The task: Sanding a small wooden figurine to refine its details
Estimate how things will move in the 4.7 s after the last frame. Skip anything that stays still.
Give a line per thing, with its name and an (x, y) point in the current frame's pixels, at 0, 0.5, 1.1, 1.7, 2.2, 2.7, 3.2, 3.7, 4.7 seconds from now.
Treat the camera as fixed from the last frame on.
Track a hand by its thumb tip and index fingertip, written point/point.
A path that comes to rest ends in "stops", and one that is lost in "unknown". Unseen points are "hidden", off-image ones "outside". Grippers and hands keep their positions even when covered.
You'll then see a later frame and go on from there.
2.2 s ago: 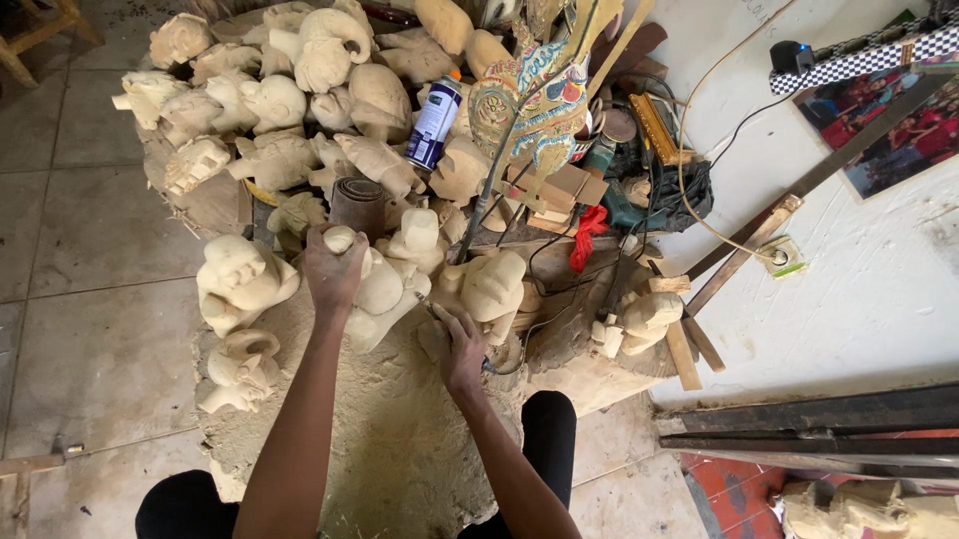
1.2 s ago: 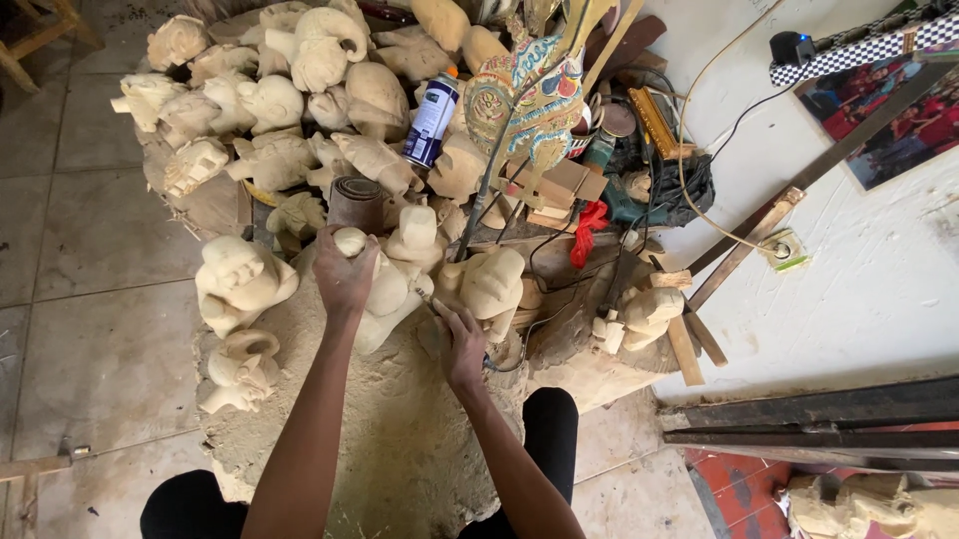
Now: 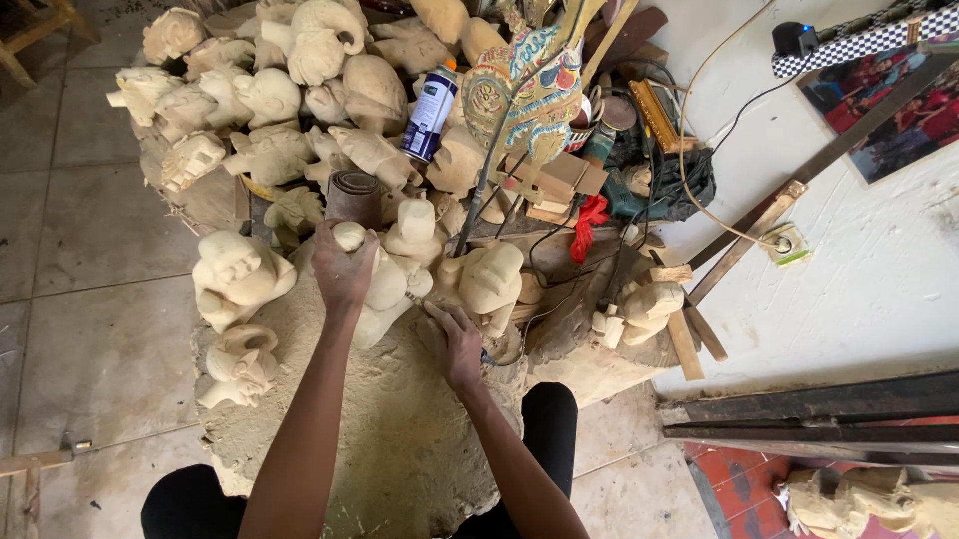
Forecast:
pale carved wooden figurine: (384, 283) (385, 284) (384, 284) (384, 283) (380, 282) (372, 281) stops
left hand: (373, 231)/(347, 222) (375, 230)/(348, 220) (373, 232)/(348, 222) (375, 230)/(349, 220) (375, 226)/(349, 218) (364, 229)/(342, 222) (345, 221)/(327, 219) (350, 223)/(332, 220) (360, 225)/(340, 221)
right hand: (429, 318)/(424, 303) (431, 315)/(429, 302) (432, 315)/(430, 301) (430, 316)/(426, 301) (438, 310)/(435, 292) (445, 312)/(442, 293) (439, 317)/(435, 299) (433, 324)/(430, 308) (442, 317)/(438, 299)

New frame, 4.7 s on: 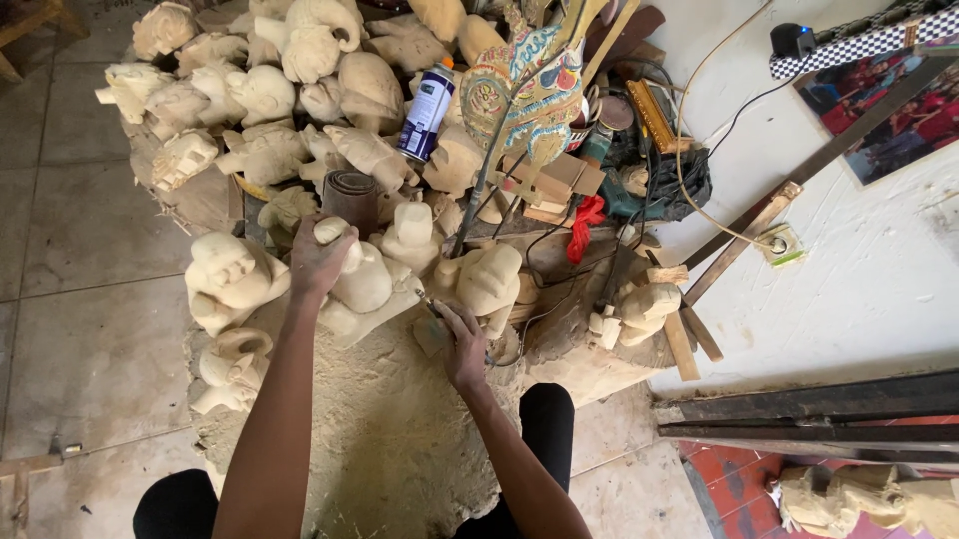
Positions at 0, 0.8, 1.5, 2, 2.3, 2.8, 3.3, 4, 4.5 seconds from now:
right hand: (439, 319)/(436, 301) (433, 321)/(430, 303) (433, 317)/(431, 299) (426, 308)/(426, 290) (428, 306)/(427, 289) (428, 305)/(427, 288) (426, 306)/(426, 287) (416, 317)/(416, 301) (409, 322)/(413, 313)

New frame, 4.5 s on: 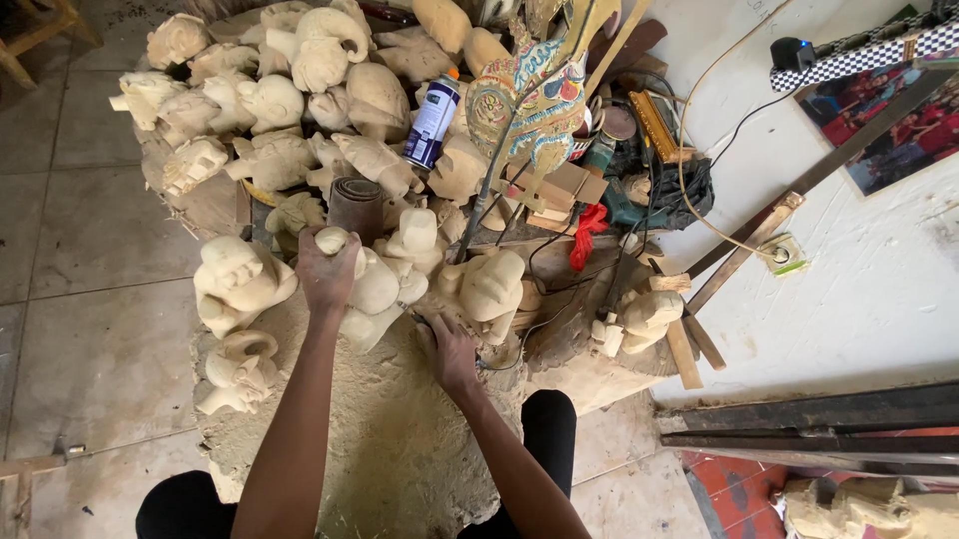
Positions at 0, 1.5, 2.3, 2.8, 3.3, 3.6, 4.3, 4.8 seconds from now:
corded rotary sanding tool: (430, 329) (427, 334) (436, 317) (440, 317) (444, 306) (445, 303) (447, 304) (437, 320)
right hand: (414, 326)/(417, 317) (410, 332)/(409, 320) (422, 317)/(420, 306) (424, 313)/(422, 303) (434, 308)/(434, 291) (434, 302)/(434, 285) (436, 304)/(435, 291) (422, 319)/(421, 305)

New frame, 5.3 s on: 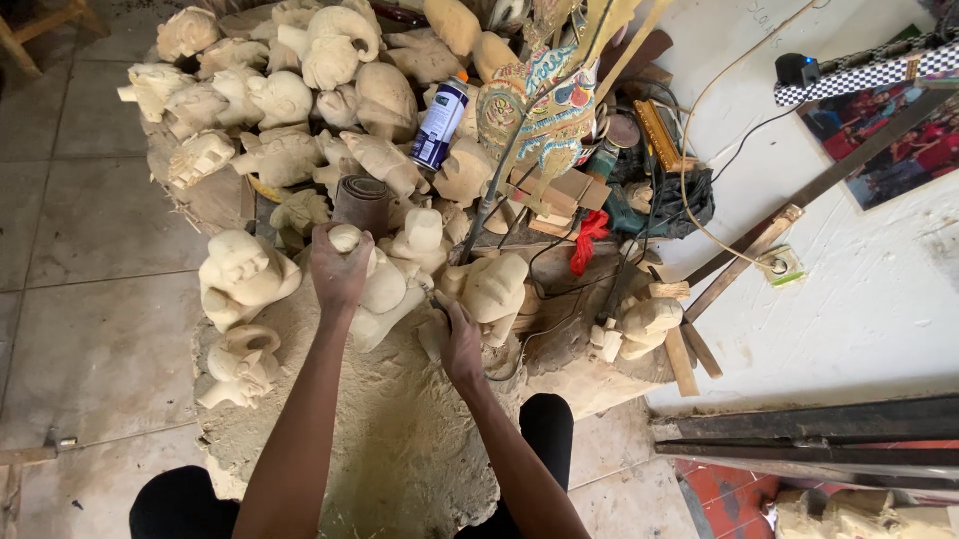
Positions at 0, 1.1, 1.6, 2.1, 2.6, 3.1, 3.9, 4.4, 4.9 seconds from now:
corded rotary sanding tool: (444, 313) (443, 312) (444, 307) (445, 309) (433, 325) (431, 328) (430, 334) (432, 329) (436, 323)
right hand: (431, 311)/(431, 295) (432, 312)/(432, 299) (435, 310)/(437, 292) (433, 309)/(436, 294) (418, 323)/(420, 310) (417, 324)/(418, 315) (413, 331)/(416, 326) (417, 328)/(421, 322) (424, 323)/(423, 310)

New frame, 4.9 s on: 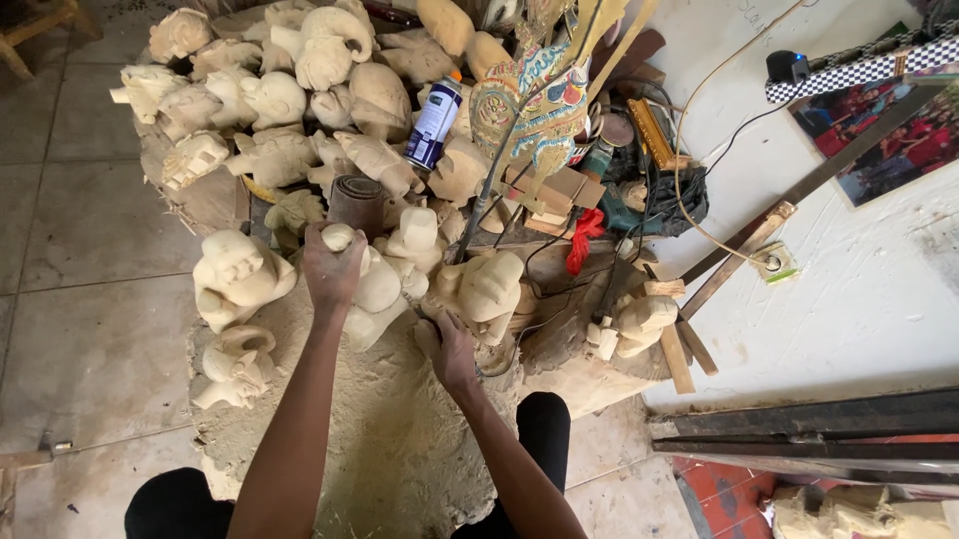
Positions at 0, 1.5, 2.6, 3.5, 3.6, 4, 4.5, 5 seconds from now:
left hand: (363, 231)/(338, 224) (348, 224)/(331, 223) (356, 227)/(337, 224) (362, 228)/(345, 221) (370, 224)/(345, 215) (345, 220)/(340, 210) (348, 228)/(336, 210) (361, 229)/(349, 211)

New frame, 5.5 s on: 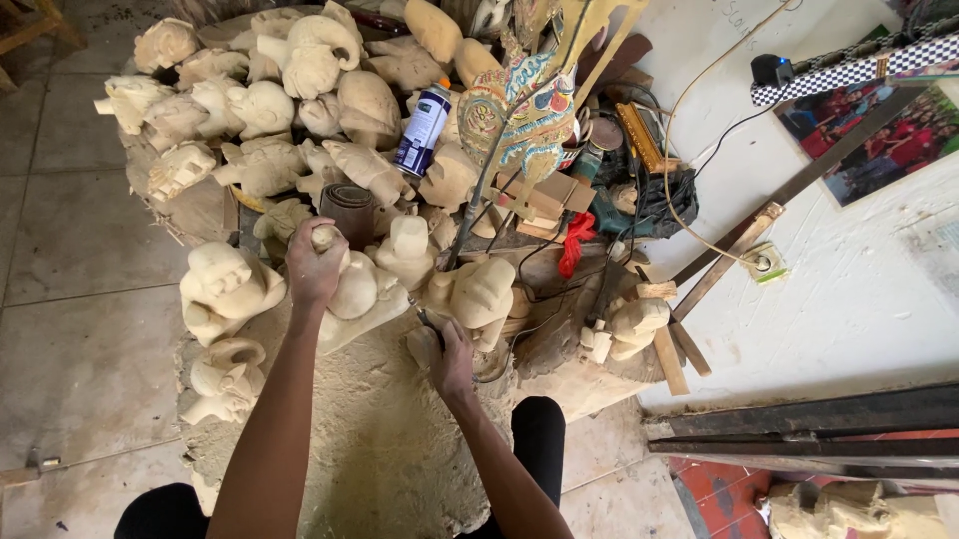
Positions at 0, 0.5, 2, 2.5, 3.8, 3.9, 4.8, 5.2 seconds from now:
corded rotary sanding tool: (432, 326) (434, 326) (430, 328) (428, 329) (423, 345) (425, 340) (434, 325) (431, 326)

